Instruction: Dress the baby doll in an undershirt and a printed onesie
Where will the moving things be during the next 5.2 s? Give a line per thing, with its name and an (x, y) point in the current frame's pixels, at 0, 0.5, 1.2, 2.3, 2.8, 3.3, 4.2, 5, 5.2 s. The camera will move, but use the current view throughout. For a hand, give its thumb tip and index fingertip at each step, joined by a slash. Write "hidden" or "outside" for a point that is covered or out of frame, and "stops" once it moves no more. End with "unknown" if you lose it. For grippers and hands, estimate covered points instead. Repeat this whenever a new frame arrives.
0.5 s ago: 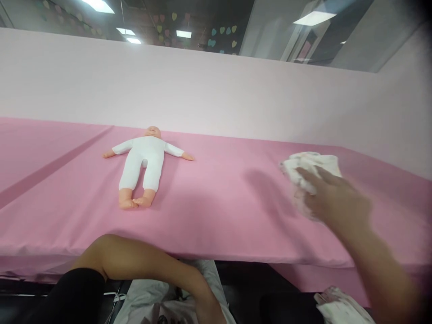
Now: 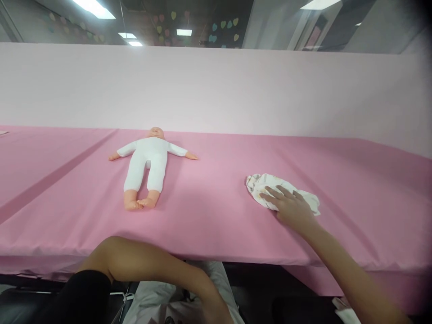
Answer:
white baby undershirt: (277, 191) (280, 189) (286, 187) (181, 179) (183, 164) (184, 184) (188, 156) (181, 166) (182, 170)
left hand: outside outside outside (195, 94)/(197, 108) (167, 81)/(171, 87) (203, 111)/(201, 118) (163, 125)/(172, 128) (165, 121)/(175, 120) (170, 126)/(181, 124)

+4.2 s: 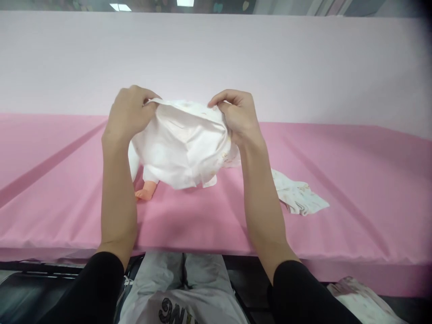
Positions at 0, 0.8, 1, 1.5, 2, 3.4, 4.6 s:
white baby undershirt: (186, 144) (178, 156) (178, 160) (178, 156) (176, 136) (194, 153) (192, 152)
left hand: (154, 106)/(166, 111) (157, 100)/(169, 101) (163, 107)/(177, 105) (163, 112)/(171, 112) (144, 92)/(135, 92) (162, 114)/(159, 112) (172, 117)/(173, 116)
right hand: (216, 103)/(207, 107) (178, 120)/(168, 117) (170, 118)/(172, 120) (203, 121)/(192, 124) (214, 117)/(208, 111) (248, 110)/(238, 116) (237, 120)/(229, 124)

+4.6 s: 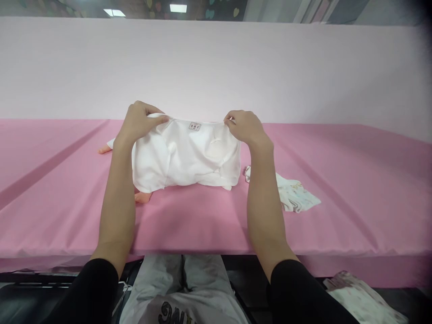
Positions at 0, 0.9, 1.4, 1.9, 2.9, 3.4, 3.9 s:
white baby undershirt: (188, 155) (184, 157) (183, 156) (191, 148) (208, 138) (197, 171) (202, 177)
left hand: (167, 121)/(168, 120) (171, 116)/(174, 117) (171, 114)/(171, 115) (146, 105)/(142, 111) (124, 92)/(120, 105) (164, 139)/(160, 140) (174, 152)/(174, 153)
right hand: (230, 123)/(223, 126) (194, 136)/(209, 136) (199, 131)/(207, 134) (221, 122)/(239, 128) (310, 82)/(304, 100) (232, 139)/(236, 139) (227, 150)/(227, 151)

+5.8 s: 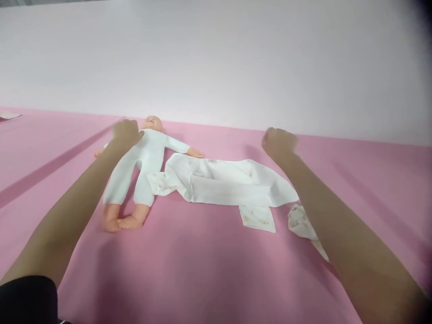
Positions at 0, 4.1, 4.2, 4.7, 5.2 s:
baby doll with white cloth body: (144, 151) (225, 192) stops
printed baby onesie: (304, 225) (304, 225) (304, 225) (304, 225) (338, 250)
left hand: (144, 133)/(137, 132) (209, 187)/(187, 198) (208, 186)/(184, 198) (203, 174)/(188, 181) (233, 234)/(226, 217)
right hand: (267, 140)/(264, 139) (244, 188)/(237, 194) (245, 187)/(240, 196) (357, 186)/(350, 180) (332, 230)/(340, 229)

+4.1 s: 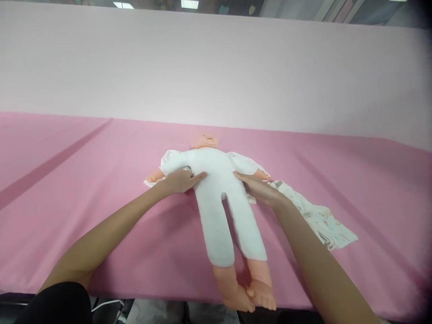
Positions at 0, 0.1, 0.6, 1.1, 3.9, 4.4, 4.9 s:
baby doll with white cloth body: (217, 178) (218, 178) (220, 176) (219, 177) (210, 178) (210, 179) (207, 184)
white baby undershirt: (242, 161) (242, 161) (242, 161) (242, 161) (175, 176) hidden hidden
printed baby onesie: (317, 219) (317, 219) (317, 219) (305, 213) (299, 204) stops
left hand: (206, 173)/(188, 185) (205, 172)/(186, 185) (201, 161)/(188, 170) (228, 205)/(221, 195) (171, 156)/(175, 155) unknown
right hand: (232, 172)/(227, 178) (233, 171)/(230, 179) (305, 161)/(301, 158) (295, 198)/(301, 197) (176, 151)/(173, 143) (176, 151)/(168, 136) (178, 153)/(168, 140)

